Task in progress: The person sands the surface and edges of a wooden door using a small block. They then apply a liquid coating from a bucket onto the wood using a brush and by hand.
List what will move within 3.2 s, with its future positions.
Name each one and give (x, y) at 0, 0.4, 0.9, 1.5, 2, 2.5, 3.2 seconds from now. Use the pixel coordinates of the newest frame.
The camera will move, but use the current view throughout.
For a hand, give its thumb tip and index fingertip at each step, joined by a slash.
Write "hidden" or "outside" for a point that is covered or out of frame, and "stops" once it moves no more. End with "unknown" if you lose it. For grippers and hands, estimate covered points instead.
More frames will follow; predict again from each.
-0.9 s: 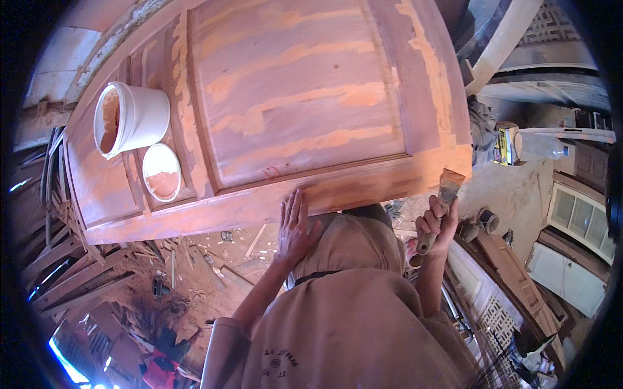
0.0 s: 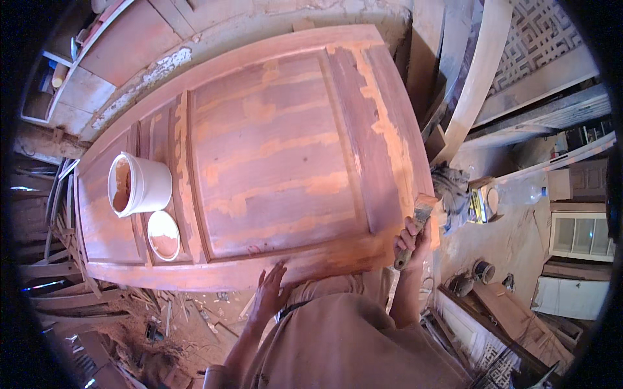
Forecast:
putty knife with worn handle: (414, 230) (407, 217) (402, 208) (400, 206) (378, 218) (322, 258) (181, 309)
left hand: (290, 286)/(284, 269) (292, 291)/(287, 272) (302, 292)/(294, 270) (307, 286)/(300, 265) (310, 285)/(304, 261) (304, 294)/(295, 272) (224, 348)/(224, 346)
right hand: (432, 219)/(419, 222) (424, 204)/(410, 211) (416, 189)/(401, 194) (415, 184)/(403, 198) (387, 196)/(376, 211) (331, 237)/(317, 257) (174, 292)/(176, 308)

